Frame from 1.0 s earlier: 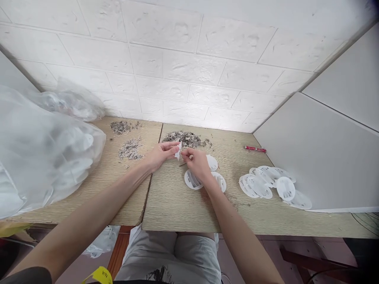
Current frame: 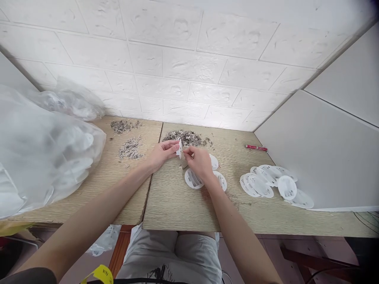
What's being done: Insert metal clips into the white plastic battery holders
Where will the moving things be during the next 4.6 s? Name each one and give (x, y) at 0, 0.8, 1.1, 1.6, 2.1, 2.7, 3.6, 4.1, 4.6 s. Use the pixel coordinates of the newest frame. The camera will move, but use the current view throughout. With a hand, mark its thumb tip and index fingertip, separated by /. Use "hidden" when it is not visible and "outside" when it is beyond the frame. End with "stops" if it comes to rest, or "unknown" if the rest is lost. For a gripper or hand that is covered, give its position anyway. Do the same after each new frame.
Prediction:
round white plastic battery holder: (180, 149) (180, 150) (179, 148) (180, 149) (178, 146) (164, 142) (162, 143) (171, 151) (176, 158)
round white plastic battery holder: (193, 178) (193, 178) (193, 178) (193, 178) (193, 178) (193, 178) (199, 156) (201, 154) (202, 153)
left hand: (180, 145)/(181, 142) (180, 146)/(180, 143) (179, 146)/(180, 143) (180, 146)/(181, 143) (177, 141)/(179, 141) (170, 139)/(168, 136) (167, 136)/(164, 135) (176, 145)/(174, 144) (180, 152)/(179, 152)
right hand: (186, 154)/(182, 154) (186, 155)/(182, 156) (184, 154)/(180, 156) (187, 154)/(184, 153) (187, 154)/(185, 154) (188, 154)/(186, 155) (179, 150)/(172, 159) (186, 145)/(181, 147) (182, 152)/(181, 153)

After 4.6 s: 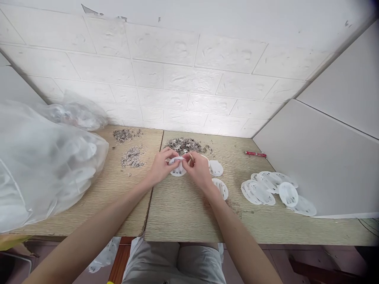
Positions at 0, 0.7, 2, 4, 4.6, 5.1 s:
round white plastic battery holder: (177, 166) (176, 164) (174, 196) hidden (174, 159) (171, 162)
small thin metal tool: (191, 158) (188, 165) hidden hidden hidden hidden
left hand: (181, 161)/(180, 161) (181, 164)/(179, 163) (176, 189)/(174, 188) unknown
right hand: (183, 160)/(182, 161) (183, 162)/(181, 163) (182, 188)/(185, 191) (134, 159)/(132, 162) (128, 155)/(128, 157) (157, 142)/(156, 142)

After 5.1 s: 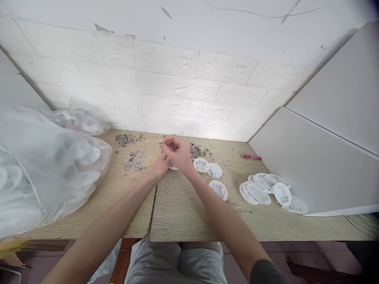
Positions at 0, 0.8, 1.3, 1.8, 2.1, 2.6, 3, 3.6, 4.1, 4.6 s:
round white plastic battery holder: (174, 166) (176, 162) (175, 161) (177, 158) (181, 157) (180, 156) (181, 158) (182, 159) (181, 158) (179, 156)
small thin metal tool: hidden (186, 166) hidden hidden hidden hidden hidden hidden hidden (187, 156)
left hand: (176, 154)/(178, 157) (179, 152)/(178, 159) (181, 154)/(178, 158) (182, 161)/(176, 147) (183, 160)/(181, 150) (178, 151)/(182, 152) (179, 151)/(184, 154) (181, 154)/(186, 154) (181, 153)/(185, 155) (176, 149)/(182, 152)
right hand: (161, 146)/(160, 146) (183, 155)/(180, 158) (181, 155)/(180, 156) (185, 154)/(184, 157) (185, 154)/(184, 157) (186, 153)/(185, 155) (186, 153)/(185, 156) (186, 154)/(184, 156) (184, 154)/(180, 158) (189, 156)/(183, 156)

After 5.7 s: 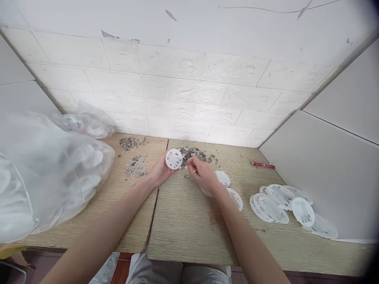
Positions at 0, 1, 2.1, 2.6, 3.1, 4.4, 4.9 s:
round white plastic battery holder: (174, 159) (177, 163) stops
left hand: (172, 149)/(177, 153) (176, 152)/(180, 159) (178, 153)/(182, 159) (180, 153)/(183, 164) (178, 152)/(184, 160) (177, 153)/(182, 159) (178, 154)/(180, 167)

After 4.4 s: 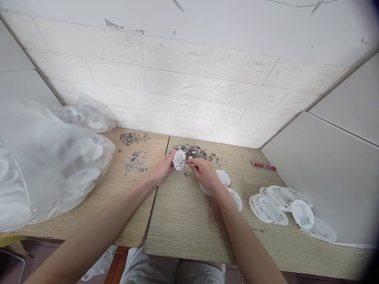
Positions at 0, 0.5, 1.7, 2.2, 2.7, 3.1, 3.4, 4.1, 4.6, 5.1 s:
round white plastic battery holder: (179, 160) (179, 162) (186, 157) (188, 165) (185, 168) (186, 175) (182, 177) (176, 210) (174, 211) (177, 169)
small thin metal tool: (190, 164) (190, 166) (195, 160) hidden hidden hidden hidden (196, 159) (192, 163) (196, 160)
left hand: (178, 149)/(183, 157) (179, 151)/(181, 164) (182, 155)/(185, 151) (185, 159)/(185, 155) (185, 160)/(186, 155) (186, 167)/(186, 165) (180, 169)/(180, 169) (173, 200)/(171, 200) (169, 200)/(171, 202) (185, 163)/(188, 163)
right hand: (190, 164)/(186, 165) (191, 166)/(185, 167) (193, 159)/(188, 159) (189, 159)/(186, 163) (187, 160)/(186, 163) (188, 164)/(188, 167) (185, 167)/(185, 172) (196, 158)/(191, 160) (191, 161)/(186, 163) (196, 159)/(190, 160)

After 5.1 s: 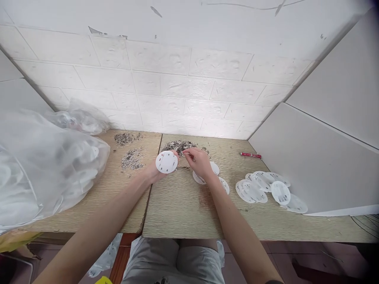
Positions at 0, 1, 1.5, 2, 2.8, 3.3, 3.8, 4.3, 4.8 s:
round white plastic battery holder: (166, 162) (190, 149) (285, 180) (282, 187) (273, 179) stops
round white plastic battery holder: (200, 177) (200, 177) (200, 177) (200, 177) (186, 178) (178, 178) (176, 171) (177, 171) (176, 167)
small thin metal tool: (187, 154) (262, 171) (304, 180) hidden hidden hidden hidden hidden hidden
left hand: (175, 156)/(178, 157) (176, 154)/(175, 151) (177, 164)/(180, 166) (175, 164)/(179, 167) (175, 165)/(179, 167) (177, 169)/(176, 171) (177, 165)/(179, 159) (177, 167)/(176, 167) (179, 159)/(179, 160)
right hand: (186, 153)/(181, 154) (196, 147)/(196, 143) (291, 180)/(290, 175) (296, 187)/(292, 181) (189, 169)/(191, 178) (194, 157)/(192, 160) (184, 156)/(182, 156) (181, 162)/(177, 162) (181, 159)/(179, 161)

